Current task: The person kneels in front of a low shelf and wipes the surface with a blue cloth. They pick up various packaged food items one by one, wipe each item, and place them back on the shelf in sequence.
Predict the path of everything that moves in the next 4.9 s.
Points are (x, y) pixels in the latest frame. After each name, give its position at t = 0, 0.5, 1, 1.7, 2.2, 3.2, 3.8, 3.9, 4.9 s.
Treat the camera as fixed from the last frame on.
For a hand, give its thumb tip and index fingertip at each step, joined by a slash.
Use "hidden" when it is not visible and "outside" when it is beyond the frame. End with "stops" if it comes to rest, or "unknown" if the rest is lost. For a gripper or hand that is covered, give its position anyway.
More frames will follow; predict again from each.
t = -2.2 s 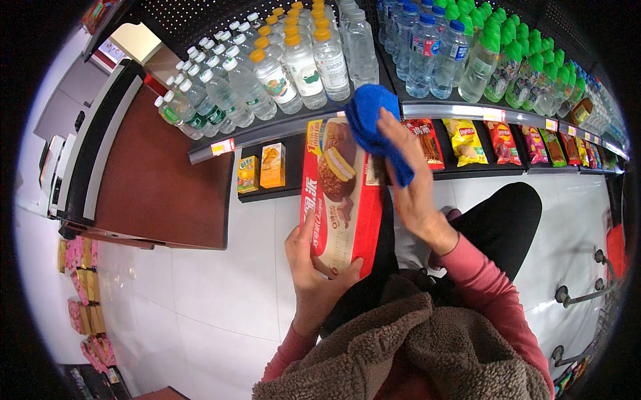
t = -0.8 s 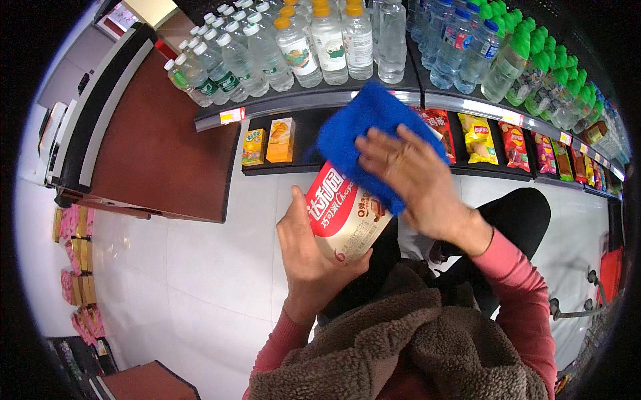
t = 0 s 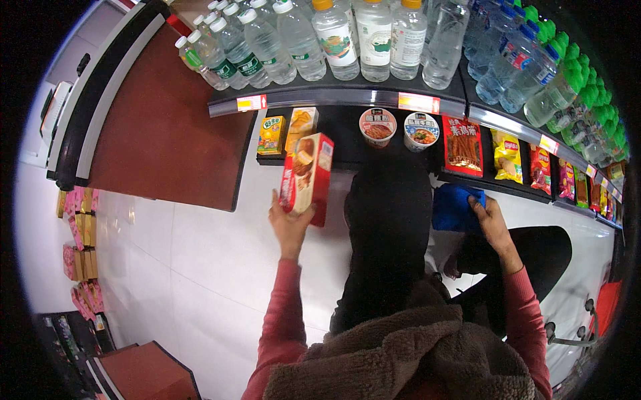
blue cloth: (456, 208) (454, 215) (451, 216) (451, 216) (447, 197) (373, 132) (350, 171) (322, 203) (572, 201)
red and cream choco pie box: (306, 177) (331, 124) (330, 124) stops
orange snack box: (301, 125) (301, 125) (301, 125) (301, 131) (301, 156) (381, 197) (354, 187) (344, 150) (295, 129)
left hand: (313, 205)/(275, 191) (350, 147)/(315, 131) (350, 147)/(318, 133) (310, 148)/(292, 135) (304, 180)/(287, 171) (381, 235)/(329, 179) (344, 228)/(324, 193) (322, 226)/(308, 200) (305, 144)/(278, 136)
right hand: (471, 198)/(468, 206) (461, 213)/(460, 215) (449, 215)/(450, 214) (446, 218)/(444, 217) (457, 197)/(456, 199) (390, 150)/(391, 118) (380, 222)/(367, 180) (361, 249)/(341, 216) (588, 217)/(591, 199)

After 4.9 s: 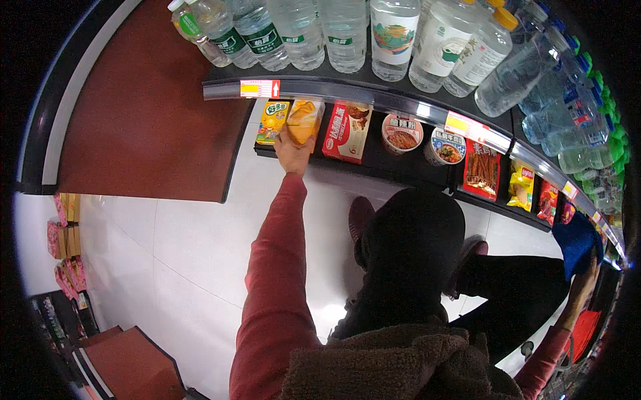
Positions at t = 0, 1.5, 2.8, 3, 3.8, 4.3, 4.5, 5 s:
blue cloth: (575, 243) (570, 239) (453, 148) (484, 195) (533, 225) (562, 248) stops
small yellow cracker box: (272, 121) (268, 145) (429, 240) (412, 230) (264, 160) (262, 121) (272, 119) (274, 118)
left hand: (313, 138)/(283, 125) (267, 158)/(259, 160) (409, 283)/(369, 234) (402, 279)/(360, 229) (270, 179)/(248, 173) (271, 134)/(246, 131) (279, 134)/(252, 126) (280, 136)/(254, 126)
right hand: (586, 262)/(592, 246) (586, 256)/(587, 244) (477, 189)/(469, 173) (482, 230)/(474, 214) (558, 244)/(566, 222) (579, 250)/(576, 244) (576, 255)/(576, 244) (578, 249)/(576, 240)

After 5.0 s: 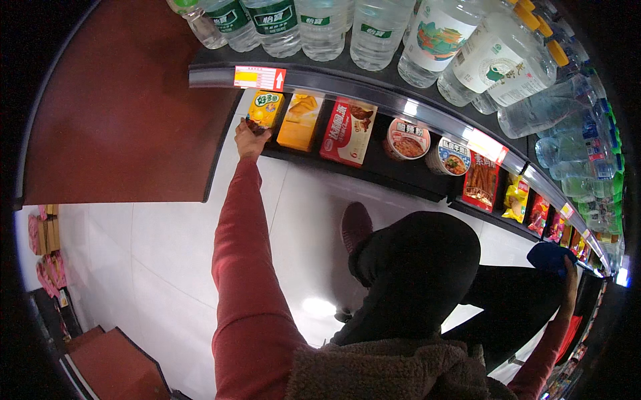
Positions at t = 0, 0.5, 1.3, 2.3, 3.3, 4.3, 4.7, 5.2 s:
blue cloth: (549, 258) (549, 255) (545, 273) (556, 264) (571, 297) (555, 272) (556, 271) (564, 272)
red and cream choco pie box: (349, 131) (349, 131) (346, 126) (378, 142) stops
red spicy strip packet: (481, 182) (481, 182) (481, 182) (481, 182) (481, 182) (465, 183) (480, 184) (534, 225)
left hand: (270, 130)/(241, 117) (309, 166)/(289, 151) (357, 160)/(338, 135) (402, 194)/(407, 188) (519, 288)/(521, 282) (457, 180)/(442, 167) (475, 170)/(471, 170) (520, 223)/(525, 215)
right hand: (567, 263)/(565, 255) (567, 257)/(565, 250) (561, 273)/(559, 269) (573, 267)/(568, 258) (584, 291)/(579, 280) (566, 265)/(559, 264) (568, 263)/(560, 260) (576, 266)/(571, 261)

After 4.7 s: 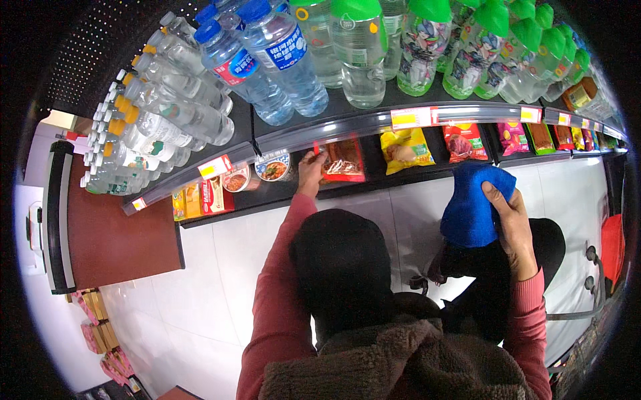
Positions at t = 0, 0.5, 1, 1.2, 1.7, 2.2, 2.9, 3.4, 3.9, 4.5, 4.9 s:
blue cloth: (475, 205) (482, 202) (413, 282) (341, 297) (287, 233) (365, 301) (533, 180) (529, 186) (498, 200) stops
red spicy strip packet: (342, 160) (315, 200) (341, 313) (333, 317) (321, 357) (237, 298) (235, 192) (238, 189) (242, 199) stops
clear brown snack packet with barcode: hidden hidden hidden hidden hidden (331, 163) (331, 163) (331, 163) (331, 163) (340, 163) (315, 173)
left hand: (324, 152)/(323, 154) (259, 205)/(269, 191) (297, 292)/(301, 267) (298, 291)/(306, 264) (302, 296)/(315, 279) (240, 282)/(242, 268) (221, 194)/(223, 191) (220, 190)/(212, 190) (335, 175)/(313, 169) (330, 160)/(324, 161) (308, 176)/(299, 180)
right hand: (487, 182)/(483, 184) (500, 181)/(489, 176) (422, 319)/(405, 311) (377, 321)/(339, 313) (320, 254)/(282, 235) (402, 320)/(388, 303) (560, 185)/(558, 170) (556, 194)/(554, 178) (522, 204)/(525, 185) (523, 209)/(523, 188) (521, 204)/(522, 185)

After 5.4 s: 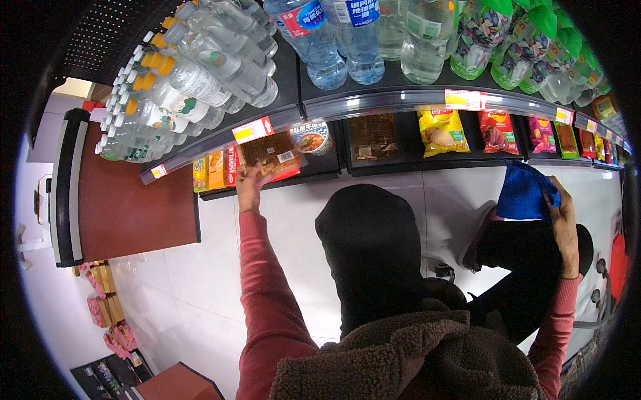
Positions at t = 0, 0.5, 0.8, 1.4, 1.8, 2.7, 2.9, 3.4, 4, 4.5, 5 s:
blue cloth: (525, 193) (517, 197) (474, 217) (463, 225) (455, 222) (390, 142) (393, 141) (395, 150) (397, 162) (390, 159) (288, 229)
clear brown dried tofu packet: (375, 137) (375, 137) (375, 137) (378, 138) (383, 135) (308, 154) (303, 155) (299, 150) (306, 213) (307, 303) (316, 305)
left hand: (257, 164)/(253, 169) (254, 174)/(243, 175) (364, 171)/(348, 165) (370, 149)/(348, 150) (359, 149)/(361, 145) (237, 213)/(249, 195) (247, 223)/(244, 207) (242, 217)/(247, 206) (259, 256)/(259, 235) (301, 310)/(293, 281) (301, 290)/(307, 279)
right hand: (549, 198)/(550, 180) (541, 207)/(540, 182) (499, 228)/(485, 205) (484, 232)/(475, 211) (471, 225)/(466, 211) (391, 163)/(385, 148) (392, 145)/(389, 133) (356, 148)/(352, 135) (397, 180)/(394, 167) (412, 216)/(397, 192) (324, 253)/(288, 245)

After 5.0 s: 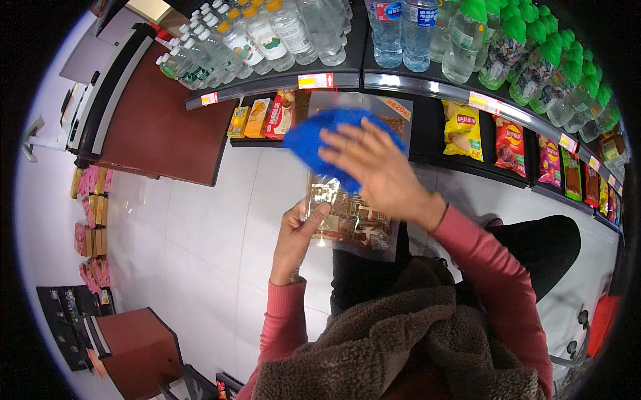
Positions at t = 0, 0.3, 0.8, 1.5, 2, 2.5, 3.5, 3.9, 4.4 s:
blue cloth: (335, 143) (377, 139) (427, 225) (564, 203) (559, 207) (562, 207) (560, 205) (557, 200) (555, 197)
clear brown dried tofu packet: (358, 178) (348, 189) (327, 160) (393, 131) (402, 132) (401, 133) (401, 131) (403, 125) (403, 125)
left hand: (324, 208)/(330, 203) (318, 207)/(327, 202) (291, 200)/(297, 190) (378, 142)/(382, 138) (390, 142)/(378, 127) (408, 162)/(412, 142) (411, 158)/(414, 140) (393, 152)/(388, 142) (304, 138)/(308, 139)
right hand: (356, 175)/(333, 153) (385, 181)/(361, 148) (464, 233)/(454, 212) (584, 206)/(583, 199) (580, 210)/(578, 201) (580, 220)/(581, 202) (581, 216)/(581, 201) (578, 209)/(577, 195) (578, 211)/(578, 193)

